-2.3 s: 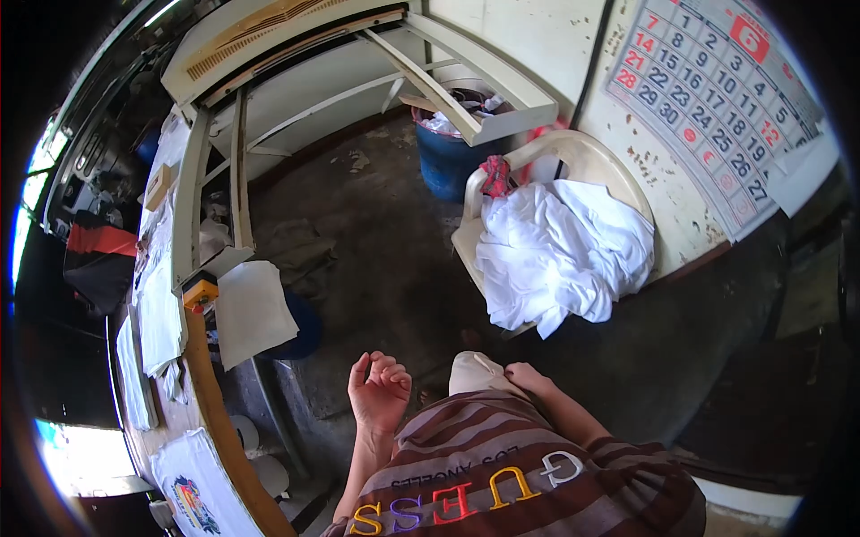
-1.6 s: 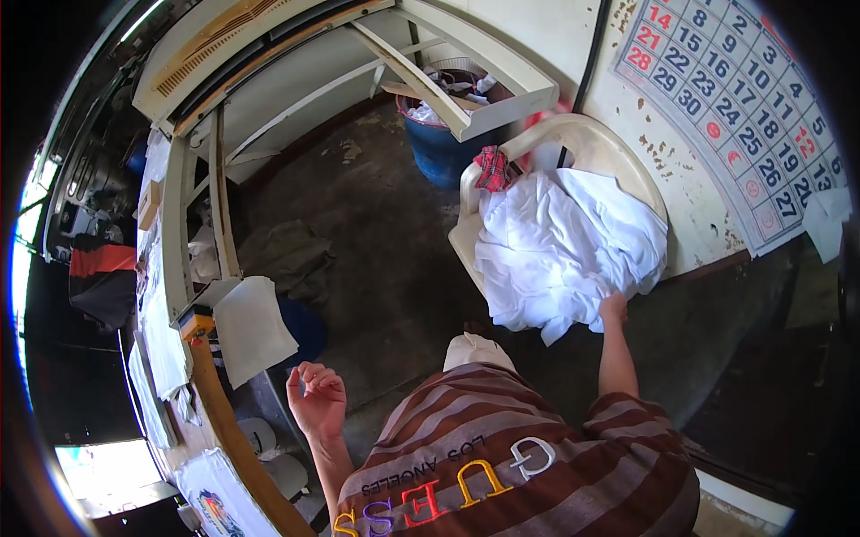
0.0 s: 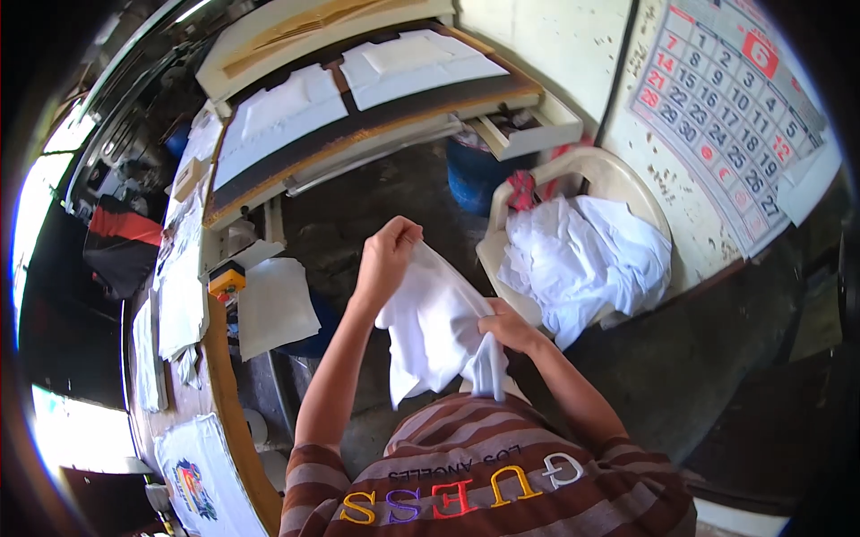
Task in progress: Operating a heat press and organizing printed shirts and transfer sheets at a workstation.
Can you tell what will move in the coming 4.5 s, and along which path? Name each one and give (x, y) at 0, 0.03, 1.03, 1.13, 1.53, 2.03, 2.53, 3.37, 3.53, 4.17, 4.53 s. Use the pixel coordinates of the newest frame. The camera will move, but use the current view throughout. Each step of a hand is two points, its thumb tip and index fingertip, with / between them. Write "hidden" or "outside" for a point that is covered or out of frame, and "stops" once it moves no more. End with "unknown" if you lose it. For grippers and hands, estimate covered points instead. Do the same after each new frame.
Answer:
white shirt panel with colorful print: (419, 70) (419, 70) (419, 70) (419, 70) (419, 70) (409, 78) (392, 103) (359, 136) (375, 134) stops
white shirt panel with colorful print: (275, 121) (275, 121) (275, 121) (275, 121) (275, 121) (275, 121) (256, 142) (224, 210) (229, 209) (256, 208) (256, 208)
off-white transfer sheet: (275, 105) (275, 105) (275, 105) (275, 105) (275, 105) (275, 105) (275, 105) (275, 105) (275, 105) (256, 190) (222, 247)
off-white transfer sheet: (406, 55) (406, 55) (406, 55) (406, 55) (406, 55) (406, 55) (406, 55) (406, 55) (406, 55) (366, 120) (241, 190)
blank white shirt panel: (437, 326) (443, 323) (526, 313) (526, 313) hidden hidden hidden hidden hidden hidden hidden
left hand: (417, 237)/(419, 239) (415, 234)/(416, 234) (258, 346)/(258, 344) (239, 316)/(240, 314) (244, 232)/(245, 231) (207, 257)/(207, 257) (226, 215)/(223, 218) (205, 325)/(205, 327) (200, 303)/(201, 304) (227, 236)/(224, 239) (235, 283)/(237, 286)
right hand: (488, 316)/(478, 306) (487, 311)/(477, 300) (553, 235)/(550, 230) (523, 196)/(523, 194) (385, 132)/(391, 128) (404, 127)/(403, 124) (398, 174)/(396, 171) (322, 236)/(323, 234) (340, 186)/(340, 182) (336, 141)/(335, 142) (248, 239)/(244, 241)

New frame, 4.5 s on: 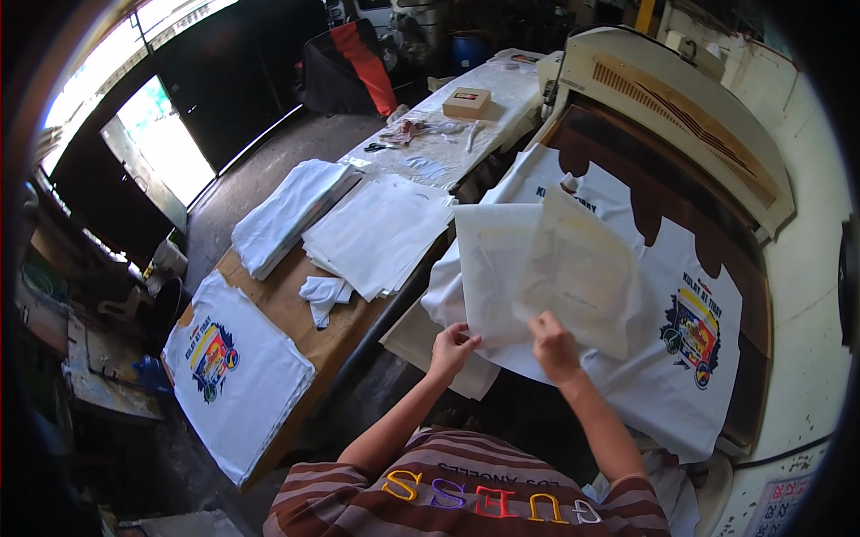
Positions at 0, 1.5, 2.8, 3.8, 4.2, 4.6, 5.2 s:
white shirt panel with colorful print: (683, 336) (683, 336) (683, 336) (678, 361) (682, 359) (694, 259) (549, 243)
off-white transfer sheet: (490, 268) (375, 383) (441, 355) stops
off-white transfer sheet: (578, 273) (377, 381) (436, 339) hidden hidden hidden hidden
left hand: (477, 333)/(473, 330) (326, 417)/(332, 415) (394, 369)/(384, 365) (561, 384)/(561, 378) (570, 399)/(566, 402) (578, 132)/(581, 127) (417, 280)/(419, 280)
right hand: (542, 332)/(537, 329) (412, 425)/(415, 418) (493, 402)/(504, 395) (660, 461)/(658, 458) (690, 466)/(689, 459) (821, 347)/(821, 334) (646, 372)/(640, 371)

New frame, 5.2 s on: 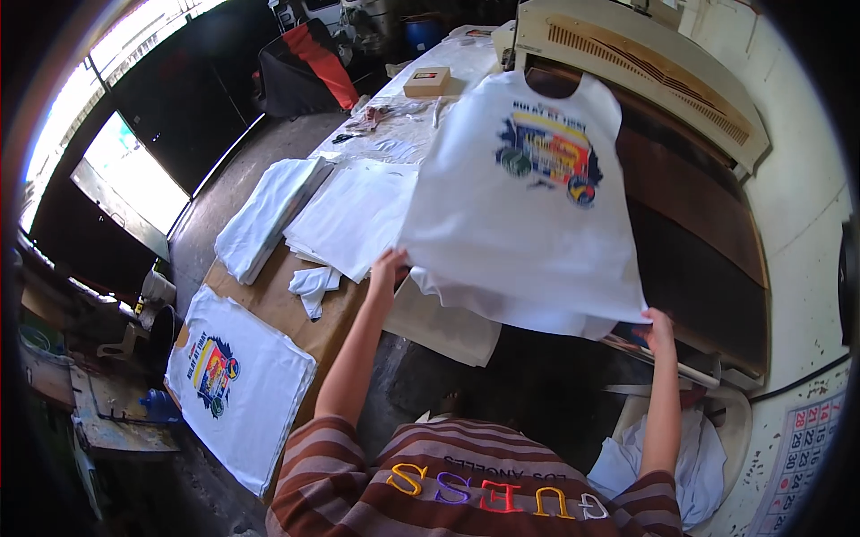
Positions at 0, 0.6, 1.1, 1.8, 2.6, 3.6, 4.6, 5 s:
white shirt panel with colorful print: (531, 195) (539, 210) (526, 216) (531, 361) (348, 514) (187, 460) (182, 392) (189, 395)
white shirt panel with colorful print: (464, 298) (448, 292) (513, 328) hidden hidden hidden (296, 434) hidden
left hand: (406, 249)/(408, 250) (426, 295)/(434, 292) (411, 289)/(419, 290) (415, 442)/(414, 443) outside (126, 464)/(130, 461) (256, 482)/(259, 481) (265, 489)/(271, 491)
right hand: (649, 310)/(643, 311) (634, 324)/(629, 327) (643, 337)/(641, 341) (614, 449)/(619, 446) (508, 303)/(497, 274) (151, 264)/(152, 252) (317, 339)/(315, 337) (329, 342)/(327, 342)

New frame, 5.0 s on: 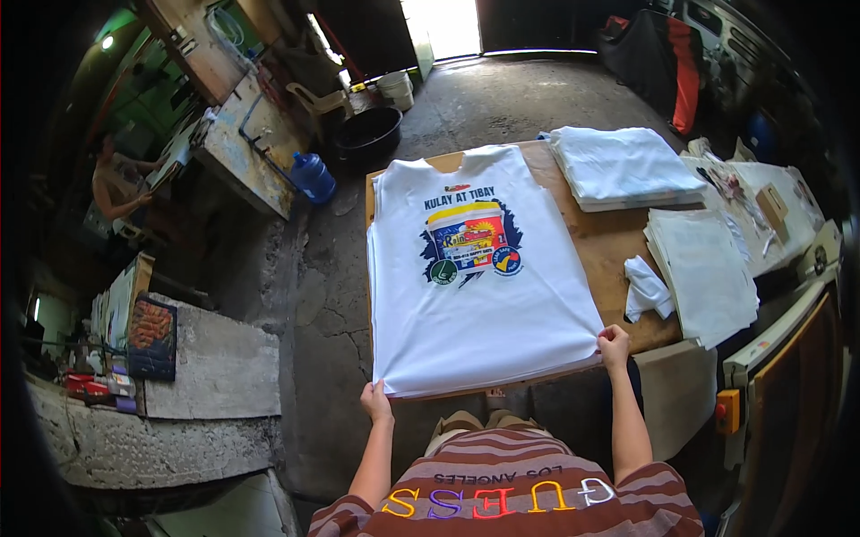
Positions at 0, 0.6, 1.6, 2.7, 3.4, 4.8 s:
white shirt panel with colorful print: (477, 268) (590, 445) stops
left hand: (380, 380)/(383, 386) (386, 391)/(389, 394) (523, 464)/(522, 461) outside unknown
right hand: (601, 338)/(599, 336) (576, 443)/(573, 439) outside outside unknown

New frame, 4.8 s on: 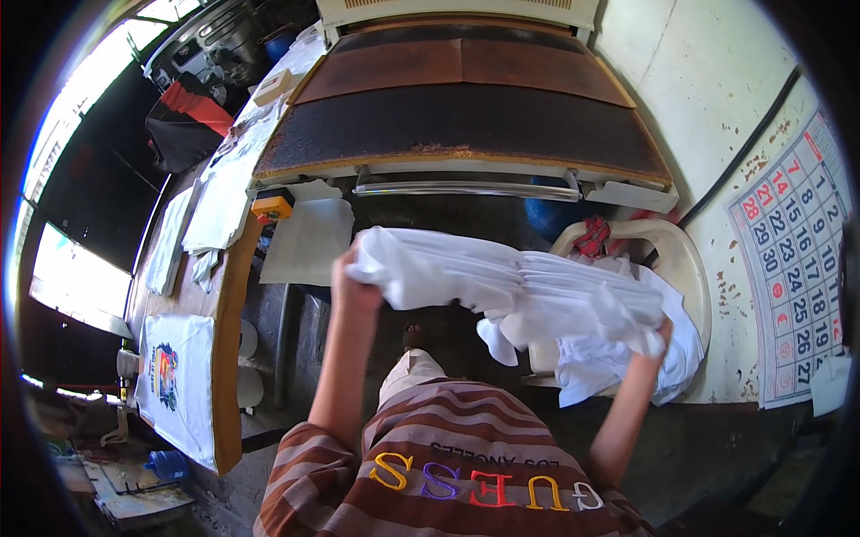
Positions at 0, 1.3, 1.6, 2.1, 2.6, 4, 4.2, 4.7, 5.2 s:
blank white shirt panel: (443, 273) (239, 188) (306, 104) (383, 137) (391, 137) (356, 53) (349, 14) outside (376, 54)
blank white shirt panel: (591, 302) (541, 122) stops
left hand: (361, 243)/(375, 235) (158, 157)/(163, 147) (234, 70)/(233, 64) (308, 169)/(307, 174) (349, 185)/(348, 190) (226, 51)/(233, 44) (208, 16)/(213, 10) outside (301, 71)/(300, 65)
right hand: (652, 307)/(645, 295) (307, 182)/(300, 172) (385, 30)/(383, 37) (451, 132)/(452, 137) (397, 174)/(409, 178) outside outside outside (465, 38)/(466, 43)

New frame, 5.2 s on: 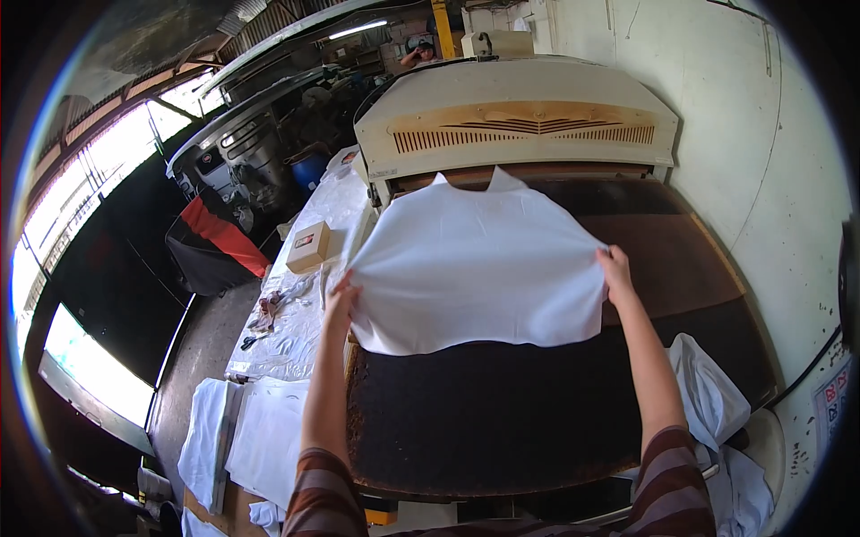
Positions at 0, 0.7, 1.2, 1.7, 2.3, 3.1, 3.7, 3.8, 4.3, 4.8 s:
blank white shirt panel: (477, 266) (479, 307) (477, 324) (494, 327) stops
blank white shirt panel: (705, 389) (705, 389) (705, 389) (705, 389) (703, 401) (721, 414) (742, 341) (734, 359) (707, 361) (726, 238)
left hand: (366, 286)/(360, 269) (370, 387)/(367, 377) (357, 402)/(355, 394) (370, 470)/(368, 458) (599, 510)/(600, 498) (714, 414)/(713, 411) (700, 351)/(696, 342) (689, 374)/(679, 373) (603, 313)/(605, 321) (649, 127)/(628, 87)
right hand: (603, 251)/(603, 258) (601, 364)/(609, 365) (601, 380)/(608, 379) (645, 468)/(649, 469) (719, 447)/(722, 445) (760, 407)/(758, 411) (811, 365)/(799, 352) (795, 375)/(785, 361) (833, 306)/(824, 295) unknown

